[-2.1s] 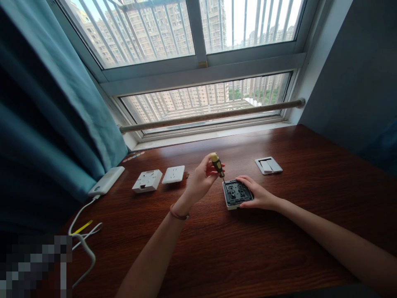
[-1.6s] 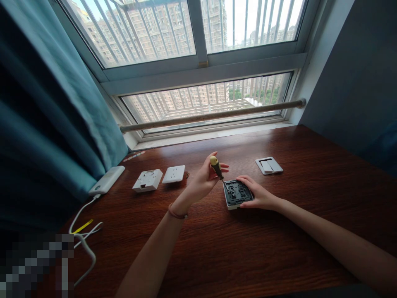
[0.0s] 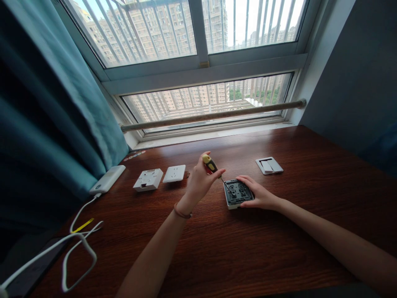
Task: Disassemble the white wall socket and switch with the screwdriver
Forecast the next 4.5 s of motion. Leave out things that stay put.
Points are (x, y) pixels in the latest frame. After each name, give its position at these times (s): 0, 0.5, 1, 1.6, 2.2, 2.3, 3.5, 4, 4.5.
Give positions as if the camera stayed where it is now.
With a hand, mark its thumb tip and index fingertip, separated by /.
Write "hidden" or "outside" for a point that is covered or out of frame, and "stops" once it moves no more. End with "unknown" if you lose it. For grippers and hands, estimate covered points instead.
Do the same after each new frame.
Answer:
yellow and black screwdriver: (213, 167) (213, 178) (217, 182) (218, 181) (213, 179) (213, 178) (257, 164) (256, 166) (254, 165)
small metal screw: hidden (227, 187) (231, 182) (237, 176) (254, 169) (253, 169) hidden hidden (257, 171)
left hand: (223, 169)/(211, 153) (223, 181)/(216, 181) (229, 187)/(222, 186) (229, 187)/(222, 186) (221, 179)/(217, 176) (220, 179)/(217, 173) (244, 204)/(240, 180) stops
right hand: (242, 207)/(236, 179) (233, 185)/(232, 188) (229, 191)/(228, 192) (238, 172)/(238, 174) (254, 167)/(254, 170) (254, 167)/(255, 170) (253, 159)/(256, 157) (252, 166)/(254, 162) (254, 166)/(250, 153)

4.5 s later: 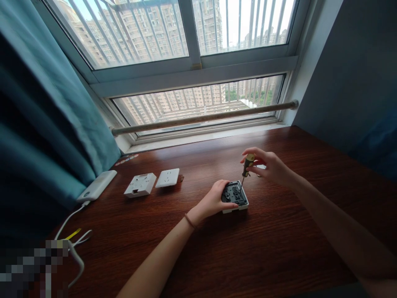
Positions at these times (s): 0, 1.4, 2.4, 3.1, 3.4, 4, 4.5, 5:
right hand: (247, 169)/(242, 157) (247, 168)/(239, 156) (247, 160)/(244, 152) (248, 162)/(242, 150) (246, 163)/(247, 154) (249, 162)/(245, 151) stops

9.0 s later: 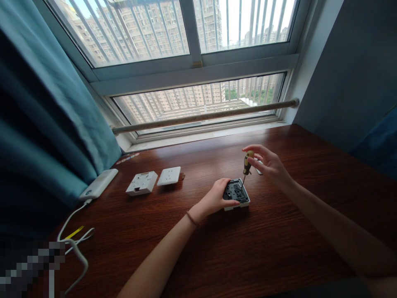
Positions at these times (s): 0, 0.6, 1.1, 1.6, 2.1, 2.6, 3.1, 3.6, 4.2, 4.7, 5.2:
right hand: (248, 160)/(246, 151) (246, 163)/(247, 151) (248, 161)/(249, 151) (246, 162)/(247, 150) (247, 162)/(247, 151) (247, 161)/(248, 150) (251, 158)/(249, 148) (247, 161)/(246, 146) (248, 160)/(247, 144) (246, 162)/(246, 148) (248, 161)/(247, 144)

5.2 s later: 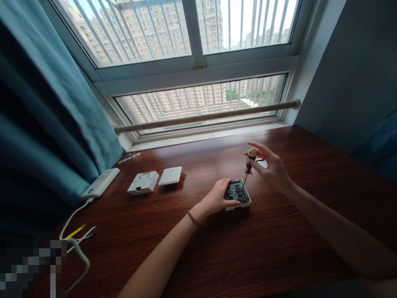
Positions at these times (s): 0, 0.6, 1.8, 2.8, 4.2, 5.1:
yellow and black screwdriver: (249, 165) (250, 162) (248, 186) (254, 168) (249, 181) (258, 173)
small metal screw: (251, 173) (251, 173) (251, 173) hidden (234, 183) (199, 175)
small metal screw: hidden (244, 188) (241, 189) (225, 176) (232, 182) (198, 176)
left hand: (241, 206)/(236, 181) (241, 206)/(237, 181) (241, 206)/(237, 182) (228, 179)/(226, 177) (235, 185)/(233, 183) (201, 175)/(201, 176)
right hand: (250, 162)/(249, 145) (255, 157)/(254, 141) (242, 188)/(243, 190) (242, 171)/(246, 174) (235, 184)/(239, 186) (250, 167)/(249, 167)

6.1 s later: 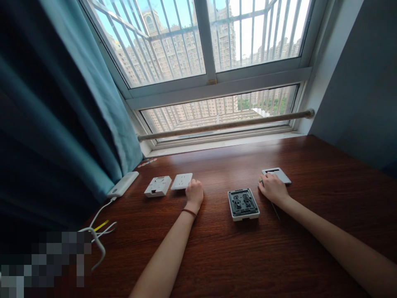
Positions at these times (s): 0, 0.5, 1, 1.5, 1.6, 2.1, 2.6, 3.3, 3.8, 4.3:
black switch module: (243, 203) (243, 203) (243, 203) (243, 202) (244, 203) (242, 204) (241, 205) (242, 203) (249, 196) (256, 189)
white switch back box: (244, 208) (244, 208) (244, 208) (243, 207) (244, 207) (242, 208) (241, 209) (240, 207) (240, 207) (224, 193)
left hand: (198, 184)/(199, 186) (201, 184)/(202, 185) (222, 191)/(221, 183) (242, 221)/(232, 192) (242, 221)/(233, 192) (239, 221)/(231, 193) (238, 225)/(231, 196) (237, 222)/(229, 191) (240, 224)/(228, 189) (227, 203)/(211, 186)
right hand: (260, 182)/(262, 181) (258, 183)/(258, 176) (250, 189)/(248, 181) (250, 216)/(249, 190) (250, 215)/(249, 190) (250, 217)/(249, 191) (248, 218)/(248, 191) (249, 218)/(250, 189) (253, 211)/(257, 183) (258, 202)/(263, 179)

